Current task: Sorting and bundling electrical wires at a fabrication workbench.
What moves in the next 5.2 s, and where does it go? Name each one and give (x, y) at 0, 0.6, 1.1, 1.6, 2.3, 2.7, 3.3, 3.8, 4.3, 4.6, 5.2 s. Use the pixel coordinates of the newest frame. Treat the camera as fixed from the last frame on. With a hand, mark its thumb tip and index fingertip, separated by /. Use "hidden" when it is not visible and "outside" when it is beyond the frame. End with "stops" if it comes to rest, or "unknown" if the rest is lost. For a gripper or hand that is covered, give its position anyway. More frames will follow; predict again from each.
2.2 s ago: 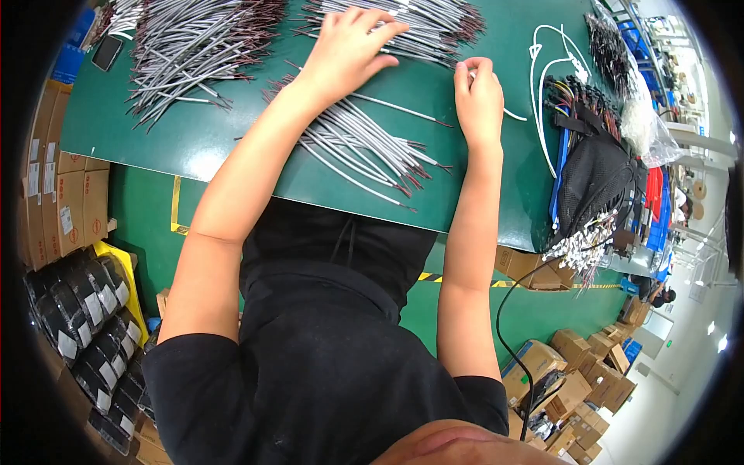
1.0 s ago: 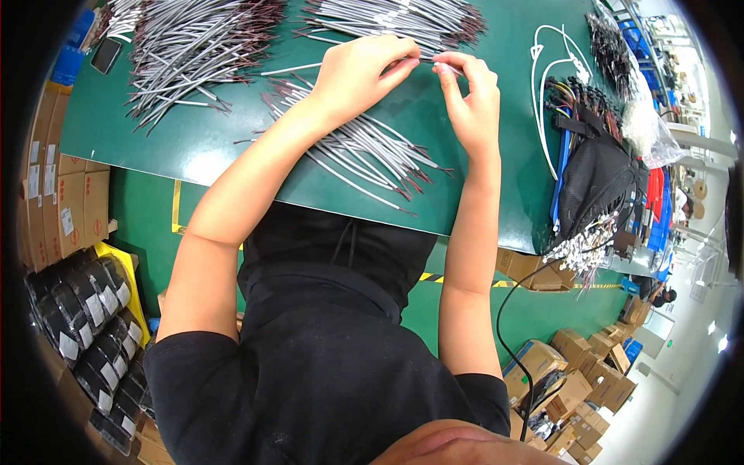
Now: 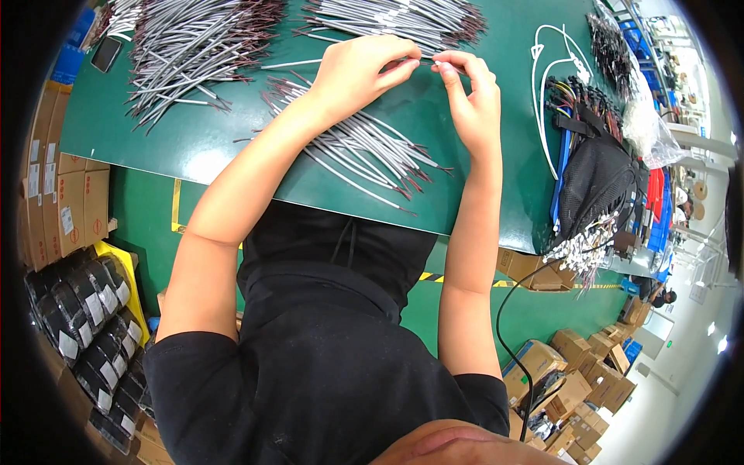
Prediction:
white sleeve tube: (467, 73) (453, 84) (460, 80) (534, 88) (492, 78) (490, 99) (456, 84) (455, 87) (456, 86) (458, 88) (461, 97)
gray wire with red tips: (350, 59) (351, 61) (361, 68) (356, 63) (380, 56) (381, 47) (379, 48) (381, 53) (381, 46) stops
left hand: (413, 66)/(414, 56) (413, 79)/(424, 63) (425, 71)/(425, 64) (416, 58)/(406, 58) (409, 65)/(401, 59) (379, 45)/(384, 31) (378, 66)/(384, 58) (381, 67)/(384, 59) (359, 59)/(373, 31) (365, 35)/(374, 14) outside
right hand: (440, 67)/(435, 62) (423, 78)/(426, 58) (433, 67)/(435, 56) (519, 68)/(515, 60) (467, 58)/(471, 66) (462, 58)/(469, 58) (403, 70)/(406, 62) (408, 69)/(410, 65) (411, 71)/(413, 57) (418, 67)/(421, 56) (428, 73)/(429, 63)

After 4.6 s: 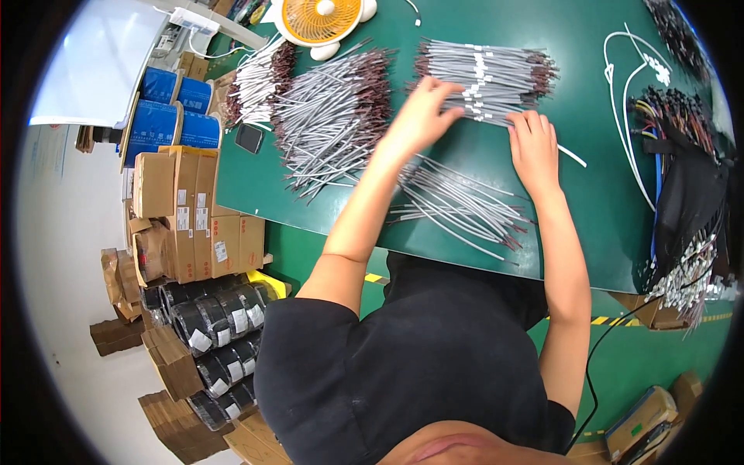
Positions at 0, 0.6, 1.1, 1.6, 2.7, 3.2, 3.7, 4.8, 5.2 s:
white sleeve tube: (549, 139) (554, 147) (556, 147) (553, 146) (562, 150) (548, 140) (553, 139) (544, 146) (537, 148)
orange and white desk fan: (322, 15) (329, 8) (323, 15) (309, 24) (323, 20) (302, 30) stops
gray wire with red tips: hidden hidden hidden hidden hidden hidden (480, 173) (436, 142) (440, 140)
left hand: (460, 113)/(461, 91) (335, 55)/(322, 55) (319, 61)/(304, 55) (306, 65)/(292, 64) (414, 34)/(406, 34) (383, 47)/(382, 34) (489, 194)/(493, 186) (480, 130)/(480, 125) (488, 144)/(488, 136)
right hand: (512, 129)/(511, 118) (522, 131)/(520, 121) (525, 131)/(522, 123) (522, 129)/(519, 122) (530, 134)/(528, 124) (505, 124)/(505, 115) (510, 125)/(513, 115) (510, 136)/(510, 128) (500, 145)/(499, 134)

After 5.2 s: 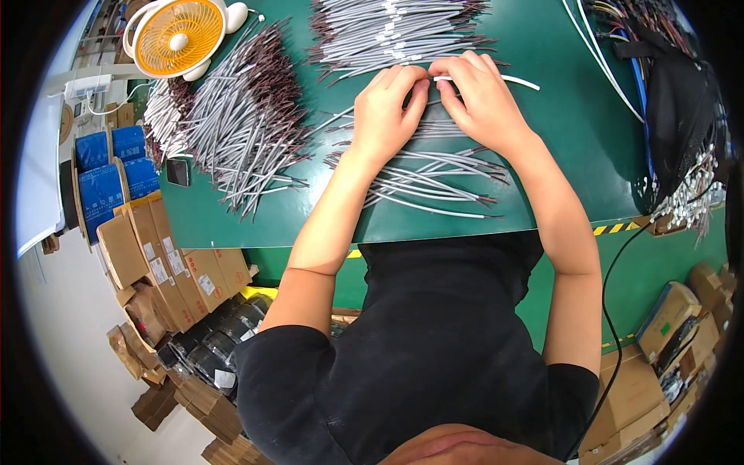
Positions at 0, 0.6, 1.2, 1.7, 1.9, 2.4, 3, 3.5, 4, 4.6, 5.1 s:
white sleeve tube: (488, 77) (483, 77) (483, 79) (496, 72) (481, 75) (530, 65) (539, 73) (501, 71) (494, 72) (483, 89) (487, 81)
gray wire with red tips: (366, 101) (368, 103) (371, 105) (380, 106) (378, 105) (405, 75) (403, 64) hidden hidden hidden hidden
gray wire with red tips: hidden hidden hidden (419, 107) (419, 107) (419, 107) (415, 107) (371, 86) (368, 87) (377, 93) (384, 99)
left hand: (425, 87)/(423, 79) (427, 94)/(427, 81) (428, 89)/(430, 82) (420, 78)/(418, 78) (433, 87)/(430, 75) (419, 76)/(412, 68) (443, 102)/(444, 83) (411, 79)/(416, 65) (429, 83)/(423, 77) (438, 101)/(440, 88) (442, 93)/(438, 87)
right hand: (441, 85)/(436, 73) (441, 88)/(433, 71) (452, 88)/(429, 62) (443, 76)/(446, 61) (434, 82)/(443, 79) (474, 49)/(483, 51) (497, 45)/(499, 33) (461, 66)/(458, 53) (451, 77)/(450, 67) (449, 89)/(439, 70) (455, 85)/(443, 69)

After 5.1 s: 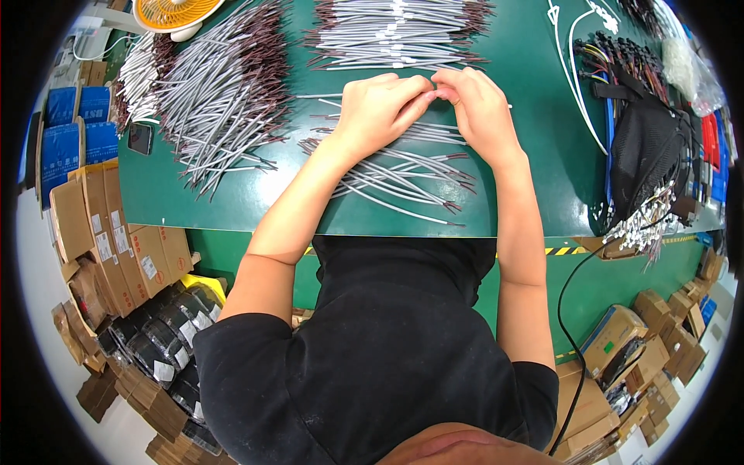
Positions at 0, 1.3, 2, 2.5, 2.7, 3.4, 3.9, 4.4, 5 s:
white sleeve tube: (474, 95) (510, 92) (484, 78) (475, 87) (475, 87) (476, 86) (462, 97) (468, 91) (461, 86)
gray wire with red tips: (375, 93) (400, 66) (398, 69) hidden hidden hidden hidden hidden hidden
left hand: (429, 98)/(426, 92) (392, 69)/(389, 54) (411, 92)/(412, 79) (409, 81)/(414, 70) (408, 80)/(411, 70) (406, 85)/(412, 76) (419, 104)/(422, 92) (433, 97)/(430, 91) (427, 90)/(421, 86)
right hand: (443, 94)/(436, 77) (474, 64)/(480, 66) (470, 69)/(470, 50) (452, 77)/(449, 66) (452, 77)/(450, 67) (450, 79)/(453, 65) (435, 96)/(432, 79) (447, 87)/(445, 76) (431, 84)/(436, 80)

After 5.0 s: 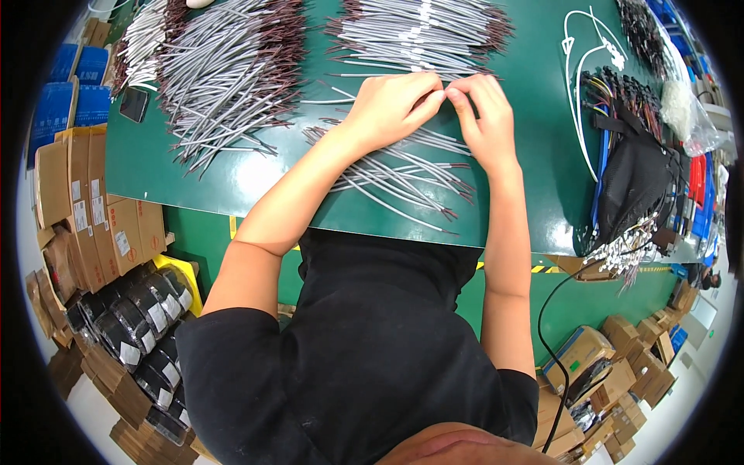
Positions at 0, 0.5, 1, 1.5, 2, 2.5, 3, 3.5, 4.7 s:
white sleeve tube: (474, 99) (510, 100) (519, 90) (488, 91) (474, 95) (465, 109) (475, 103) stops
gray wire with red tips: (379, 98) (416, 79) (417, 74) hidden hidden hidden hidden hidden hidden
gray wire with red tips: hidden hidden (408, 125) (379, 95) (376, 97) (385, 99) (388, 94) (375, 96) (373, 100)
left hand: (442, 97)/(436, 92) (433, 85)/(425, 79) (442, 131)/(451, 110) (429, 90)/(434, 78) (432, 96)/(436, 85) (436, 113)/(444, 96) (441, 102)/(446, 92) (438, 101)/(440, 91) (438, 101)/(436, 93)
right hand: (447, 92)/(452, 89) (488, 80)/(489, 85) (512, 81)/(515, 75) (472, 90)/(472, 81) (456, 97)/(459, 87) (448, 108)/(450, 88) (459, 104)/(463, 94) stops

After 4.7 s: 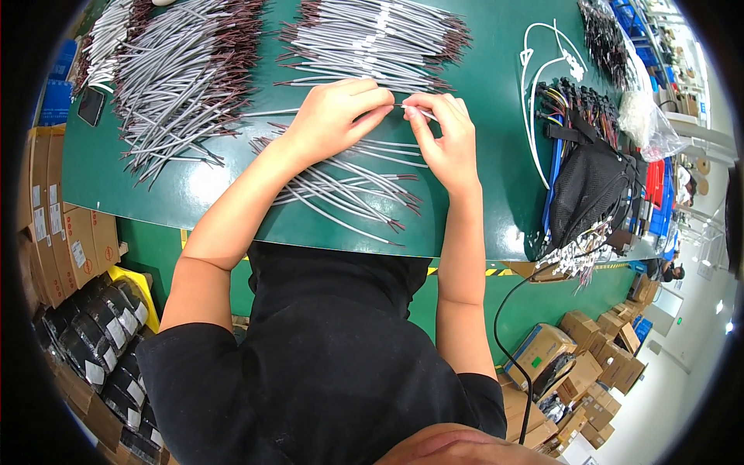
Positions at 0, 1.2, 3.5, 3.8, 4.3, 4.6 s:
white sleeve tube: (428, 115) hidden (464, 93) (453, 97) (429, 107) (428, 109)
gray wire with red tips: (322, 109) (331, 117) (360, 84) (360, 84) hidden hidden
gray wire with red tips: hidden hidden (359, 138) (359, 126) (330, 92) (328, 95)
left hand: (387, 111)/(386, 103) (373, 126)/(377, 113) (390, 150)/(393, 140) (396, 146)/(403, 137) (383, 99)/(391, 92) (382, 102)/(389, 93)
right hand: (407, 112)/(409, 105) (384, 126)/(390, 110) (457, 90)/(458, 83) (442, 90)/(443, 87) (414, 107)/(416, 98) (410, 109)/(413, 103)

